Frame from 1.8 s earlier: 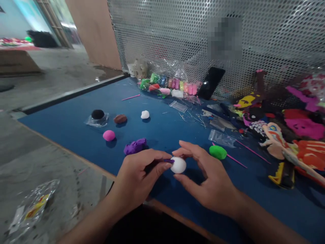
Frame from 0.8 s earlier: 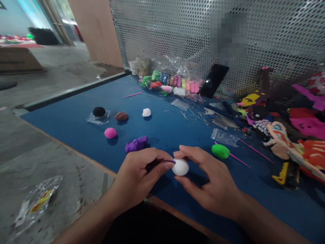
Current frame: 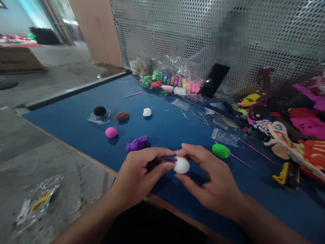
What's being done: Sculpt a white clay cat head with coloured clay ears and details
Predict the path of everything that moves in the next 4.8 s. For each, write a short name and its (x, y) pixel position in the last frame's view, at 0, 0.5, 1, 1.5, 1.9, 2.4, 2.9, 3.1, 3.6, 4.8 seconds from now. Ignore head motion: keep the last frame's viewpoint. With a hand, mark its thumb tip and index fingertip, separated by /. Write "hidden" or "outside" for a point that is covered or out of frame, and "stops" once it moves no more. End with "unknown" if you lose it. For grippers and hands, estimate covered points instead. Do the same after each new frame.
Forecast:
left hand: (172, 163)/(176, 156) (171, 159)/(173, 162) (170, 157)/(172, 151) (171, 157)/(173, 158) (171, 157)/(172, 162) (171, 162)/(174, 156) (171, 166)/(176, 157) (171, 165)/(178, 159) (172, 165)/(177, 156) (164, 159)/(166, 154)
right hand: (181, 175)/(180, 148) (179, 176)/(182, 143) (180, 172)/(186, 135) (178, 174)/(186, 137) (178, 175)/(185, 137) (182, 170)/(187, 135) (184, 170)/(188, 135) (182, 171)/(187, 135) (183, 172)/(186, 136) (177, 171)/(173, 154)

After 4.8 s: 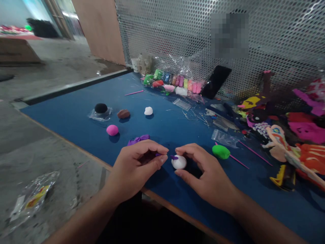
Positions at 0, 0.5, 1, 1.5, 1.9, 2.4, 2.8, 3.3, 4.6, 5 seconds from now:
white clay cat head with purple ear: (179, 162) (181, 162) (178, 163) (179, 163) (183, 154) stops
small purple clay ear piece: (158, 155) (158, 155) (158, 156) (157, 156) (158, 156) (158, 157) (160, 156) hidden (180, 168) (176, 167)
left hand: (166, 158)/(168, 154) (166, 159)/(168, 154) (165, 158)/(168, 155) (166, 159)/(168, 156) (165, 158)/(167, 156) (167, 160)/(171, 162) (168, 160)/(170, 156) (174, 170)/(175, 149) (178, 170)/(186, 164) (178, 170)/(177, 161)
right hand: (178, 171)/(175, 153) (180, 170)/(175, 153) (178, 171)/(176, 151) (180, 169)/(174, 156) (183, 160)/(179, 148) (182, 161)/(177, 155) (183, 161)/(177, 152) (173, 171)/(165, 164) (181, 167)/(182, 166) (179, 172)/(174, 168)

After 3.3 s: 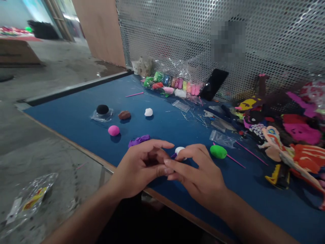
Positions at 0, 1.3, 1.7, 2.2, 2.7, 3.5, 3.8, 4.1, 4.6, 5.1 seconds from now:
small purple clay ear piece: hidden (180, 166) (176, 165) (178, 169) (177, 168) (177, 174) (174, 171) (175, 169) (174, 169) (175, 166)
left hand: (173, 168)/(175, 148) (177, 168)/(185, 163) (177, 168)/(177, 160) (178, 173)/(185, 163) (178, 171)/(183, 161) (177, 175)/(187, 169) (176, 175)/(187, 164) (176, 172)/(186, 163) (174, 170)/(182, 164) (174, 169)/(180, 162)
right hand: (172, 169)/(165, 162) (180, 165)/(181, 164) (178, 170)/(174, 166) (179, 166)/(181, 162) (179, 163)/(177, 177) (177, 172)/(173, 180) (175, 171)/(173, 177) (174, 170)/(178, 182) (176, 167)/(176, 181) (181, 162)/(181, 182)

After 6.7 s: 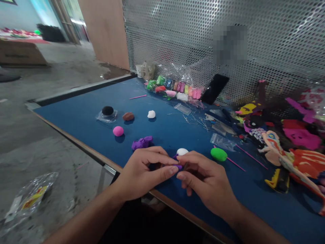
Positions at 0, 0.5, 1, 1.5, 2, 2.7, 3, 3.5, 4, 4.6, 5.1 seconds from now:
white clay cat head with purple ear: (183, 153) (183, 153) (183, 153) (183, 153) (183, 153) (183, 153) (183, 155) (182, 161) (186, 169) (184, 171) (185, 164)
small purple clay ear piece: (179, 167) (181, 168) hidden hidden hidden hidden (168, 148) (166, 142) (184, 158) (182, 161) (187, 152)
left hand: (178, 170)/(183, 165) (180, 166)/(180, 174) (182, 173)/(179, 179) (182, 175)/(181, 178) (180, 175)/(180, 179) (177, 162)/(175, 170) (167, 147)/(167, 154) (165, 138)/(162, 151) (188, 154)/(181, 163) (185, 159)/(177, 165) (186, 157)/(183, 145)
right hand: (178, 175)/(177, 162) (178, 172)/(175, 165) (176, 175)/(175, 171) (177, 173)/(179, 172) (177, 175)/(177, 172) (183, 168)/(183, 154) (183, 162)/(181, 145) (185, 163)/(176, 151) (194, 160)/(178, 170) (191, 163)/(176, 169) (192, 156)/(180, 157)

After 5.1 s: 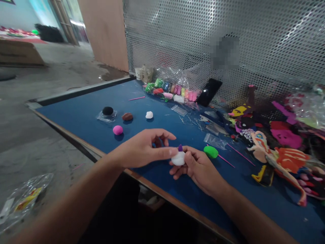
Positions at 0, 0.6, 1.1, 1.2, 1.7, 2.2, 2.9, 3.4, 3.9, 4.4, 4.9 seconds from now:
left hand: (179, 151)/(177, 142) (184, 162)/(180, 166) (184, 166)/(180, 166) (185, 165)/(181, 166) (181, 167)/(179, 167) (181, 160)/(178, 158) (171, 154)/(176, 151) (172, 158)/(176, 153) (171, 158)/(176, 153) (171, 159)/(178, 152) (170, 154)/(173, 153)
right hand: (184, 151)/(174, 153) (191, 145)/(182, 142) (184, 149)/(183, 157) (184, 149)/(184, 158) (185, 149)/(183, 156) (179, 153)/(175, 148) (184, 154)/(176, 152) (182, 154)/(175, 150) (182, 155)/(174, 152) (181, 156)/(173, 152) (176, 162)/(174, 149)

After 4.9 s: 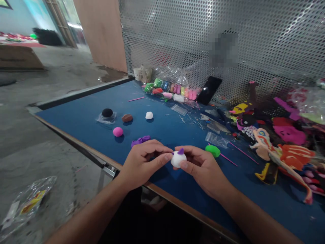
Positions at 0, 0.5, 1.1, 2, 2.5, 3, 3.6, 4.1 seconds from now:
white clay cat head with purple ear: (178, 159) (178, 157) (176, 157) (172, 153) (172, 153) (174, 155) (173, 159) (173, 159)
left hand: (171, 155)/(174, 154) (174, 155)/(175, 146) (171, 147)/(173, 153) (177, 160)/(175, 148) (177, 157)/(174, 146) (179, 159)/(176, 149) (173, 161)/(178, 156) (174, 161)/(176, 157)
right hand: (178, 163)/(175, 150) (181, 158)/(178, 149) (176, 161)/(174, 150) (181, 153)/(179, 152) (183, 153)/(181, 148) (184, 149)/(182, 155) (183, 157)/(180, 155) (185, 156)/(181, 151)

